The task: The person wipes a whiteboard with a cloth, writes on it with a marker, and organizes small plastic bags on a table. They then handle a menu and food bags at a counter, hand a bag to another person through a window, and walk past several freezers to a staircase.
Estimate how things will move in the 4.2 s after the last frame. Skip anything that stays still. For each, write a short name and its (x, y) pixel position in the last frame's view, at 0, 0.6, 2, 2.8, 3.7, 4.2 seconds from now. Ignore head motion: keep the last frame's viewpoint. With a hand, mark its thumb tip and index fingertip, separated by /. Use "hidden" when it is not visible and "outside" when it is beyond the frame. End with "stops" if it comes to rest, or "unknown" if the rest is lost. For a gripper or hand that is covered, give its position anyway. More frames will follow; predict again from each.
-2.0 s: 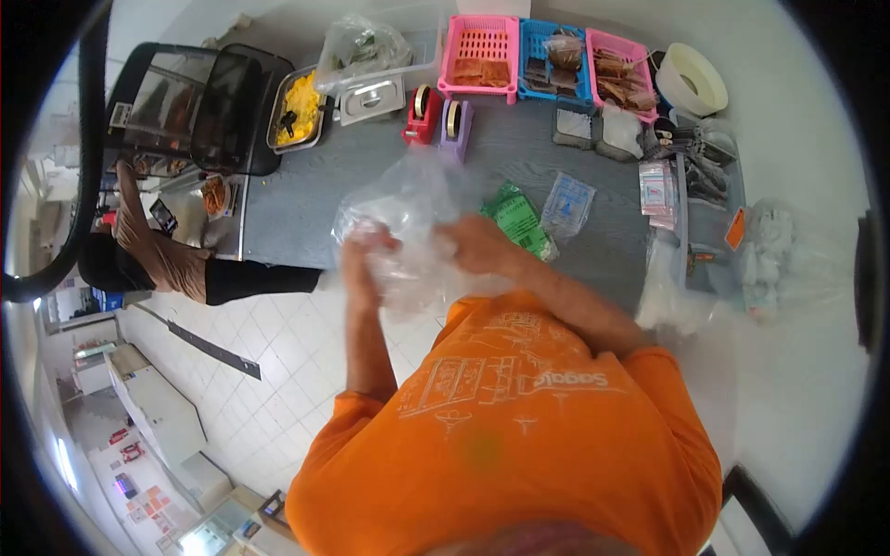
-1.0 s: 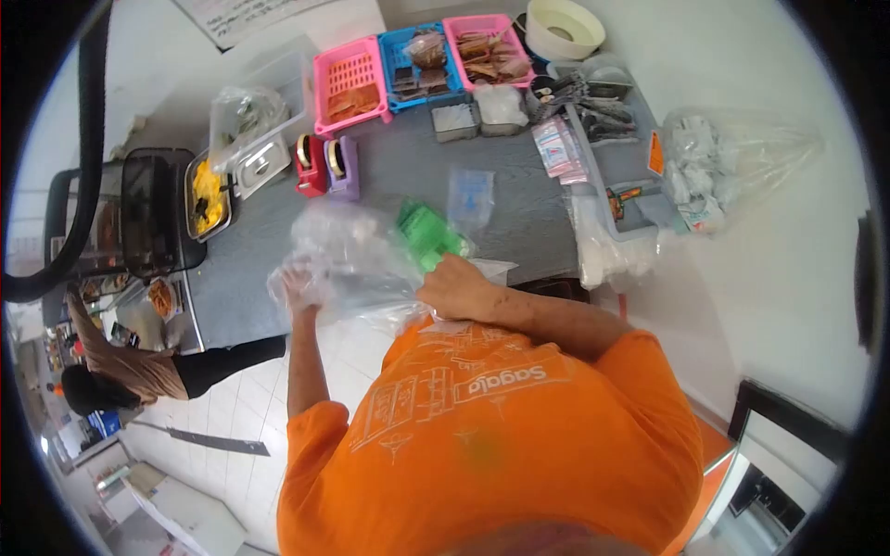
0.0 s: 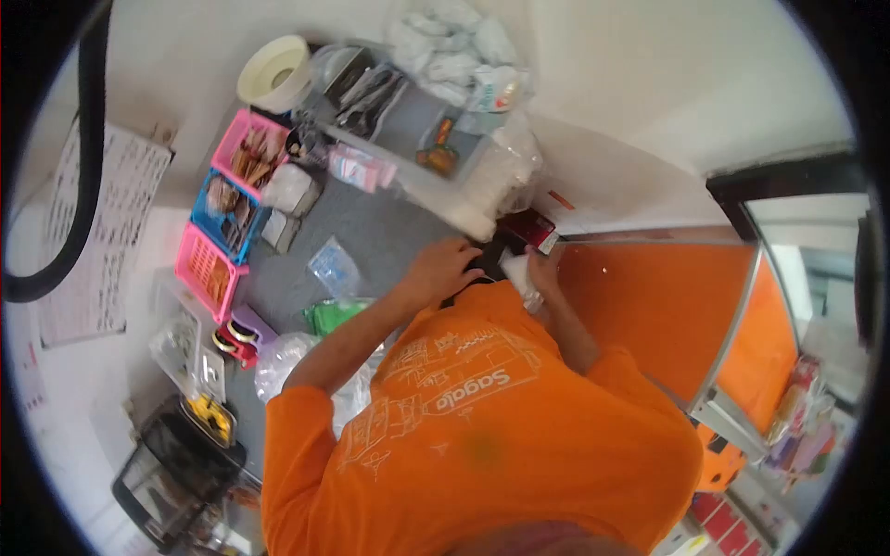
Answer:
folded pack of clear plastic bags: (523, 278) (544, 217) (553, 211) (562, 220) (500, 182) (517, 192)
translucent sack of white plastic bags: (489, 181) (500, 165) (507, 165) (499, 174) (488, 172) (458, 212)
left hand: (479, 275)/(479, 251) (497, 191)/(497, 181) (496, 212)/(490, 194) (527, 206)/(526, 199) (549, 193)/(543, 189) (469, 227)/(466, 213)
right hand: (525, 260)/(533, 257) (548, 219)/(550, 209) (567, 203)/(566, 197) (575, 226)/(574, 224) (518, 210)/(516, 207) (513, 208)/(515, 202)

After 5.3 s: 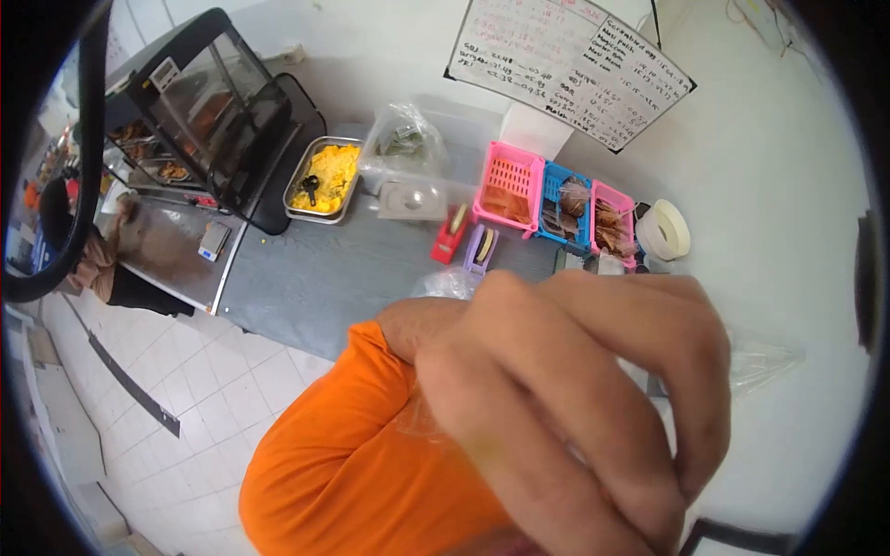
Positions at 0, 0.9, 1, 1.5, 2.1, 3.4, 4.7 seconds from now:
large clear plastic bag: (445, 285) (445, 285) (445, 285) (445, 285) (445, 285) (445, 285) (462, 393)
whiteboard with handwriting: (563, 63) (563, 63) (563, 63) (563, 63) (568, 61) (345, 360) (366, 325)
blue pen: (370, 346) (370, 346) (370, 346) (370, 346) (370, 346) hidden (487, 350)
left hand: (661, 525)/(649, 513) (607, 370)/(623, 374) (599, 309)/(588, 298) (465, 201)/(471, 181) outside (202, 392)/(209, 377) (277, 264)/(277, 270)
right hand: (570, 362)/(578, 361) (529, 331)/(535, 327) (528, 333)/(534, 330) (571, 319)/(572, 317) (675, 120)/(666, 120) (437, 284)/(426, 278) (485, 355)/(493, 353)

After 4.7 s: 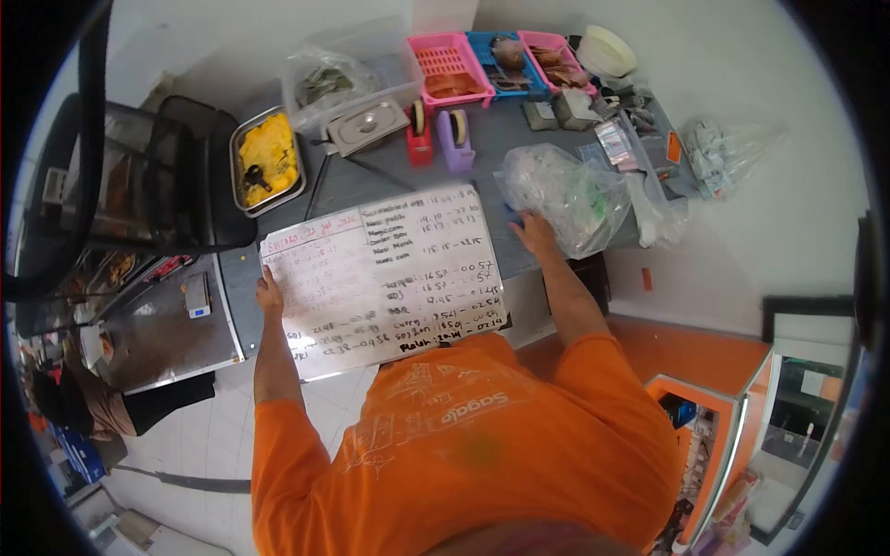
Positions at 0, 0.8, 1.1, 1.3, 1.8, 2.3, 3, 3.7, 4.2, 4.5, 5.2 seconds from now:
large clear plastic bag: (560, 195) (622, 226) (552, 345) (673, 384) (682, 357) (661, 331) (681, 298) (731, 308) (705, 315) (694, 315) (651, 322)
whiteboard with handwriting: (384, 281) (387, 261) stops
blue pen: (517, 218) hidden hidden hidden (629, 266) hidden hidden hidden hidden hidden hidden
left hand: (265, 268)/(268, 279) (442, 216)/(419, 168) (543, 235)/(535, 208) (661, 285)/(656, 287) (695, 360)/(696, 338) (631, 195)/(622, 175) (695, 172)/(691, 158) (726, 246)/(729, 227) (670, 272)/(665, 288) (685, 300)/(674, 298) (621, 289)/(613, 284)
right hand: (518, 223)/(524, 218) (536, 302)/(538, 299) (506, 415)/(509, 416) (595, 455)/(610, 429) (664, 384)/(670, 377) (673, 345)/(672, 341) (678, 335)/(680, 341) (724, 334)/(725, 330) (691, 360)/(701, 358) (685, 351)/(682, 352) (644, 362)/(644, 361)

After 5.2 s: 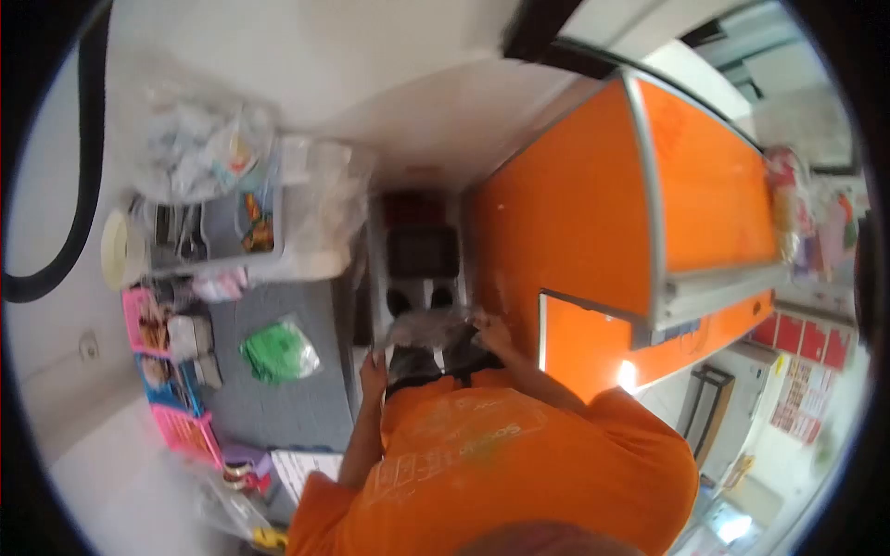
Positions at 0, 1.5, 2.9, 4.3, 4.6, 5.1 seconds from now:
large clear plastic bag: (428, 331) (424, 239) (423, 260) (418, 244) (418, 244) hidden
left hand: (381, 353)/(375, 347) (388, 225)/(382, 225) (392, 288)/(399, 291) (397, 298)/(403, 298) (430, 283)/(431, 275) (577, 194)/(586, 174)
right hand: (475, 328)/(475, 319) (470, 220)/(463, 220) (450, 259)/(459, 264) (469, 265)/(464, 269) (476, 275)/(477, 265) (696, 330)/(707, 328)

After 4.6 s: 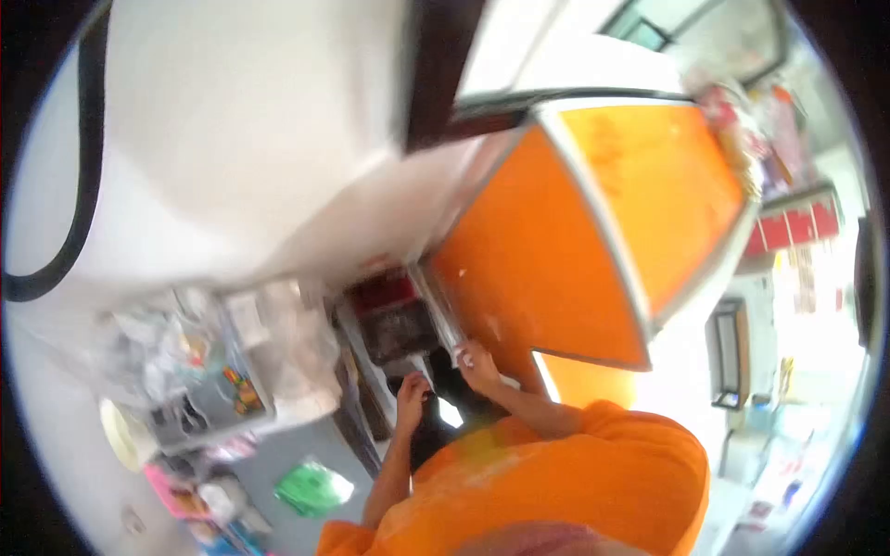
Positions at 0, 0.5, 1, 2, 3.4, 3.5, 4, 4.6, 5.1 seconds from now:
left hand: (422, 384)/(420, 374) (531, 293)/(533, 267) (641, 276)/(640, 254) (638, 268)/(636, 258) (652, 254)/(648, 254) (654, 253)/(655, 252) (657, 261)/(652, 258) (652, 256)/(645, 255) (649, 260)/(652, 243)
right hand: (462, 358)/(459, 350) (689, 386)/(700, 377) (679, 344)/(675, 339) (681, 327)/(668, 333) (697, 320)/(686, 316) (696, 316)/(684, 312) (695, 319)/(687, 314) (691, 312)/(687, 305) (690, 296)/(695, 297)

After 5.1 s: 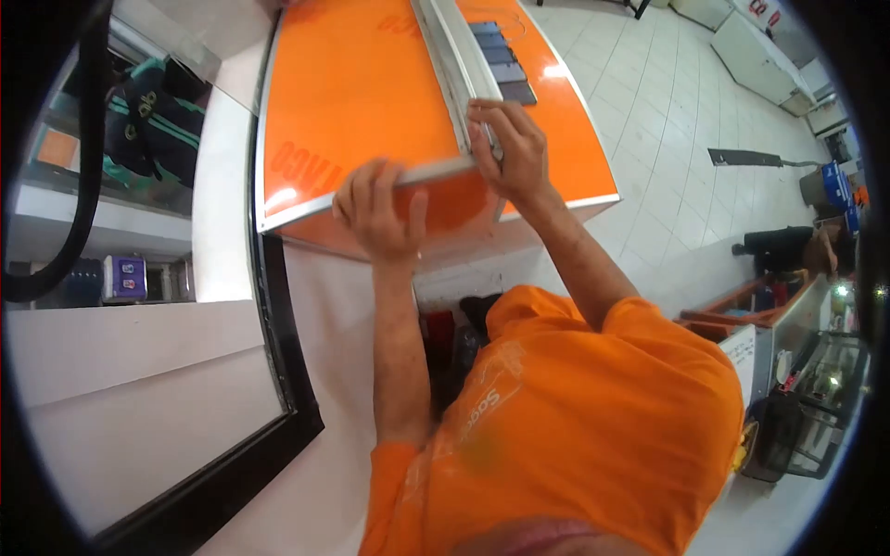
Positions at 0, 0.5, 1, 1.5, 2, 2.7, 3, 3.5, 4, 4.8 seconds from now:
left hand: (415, 185)/(396, 173) (413, 352)/(394, 340) (546, 344)/(540, 333) (711, 206)/(706, 198) (650, 118)/(640, 115) (616, 23)/(611, 28) (564, 35)/(561, 41) outside outside outside/(651, 3)
right hand: (475, 124)/(479, 116) (519, 165)/(519, 142) (670, 262)/(665, 252) (746, 182)/(738, 185) (692, 109)/(692, 115) (690, 87)/(690, 91) outside outside outside outside

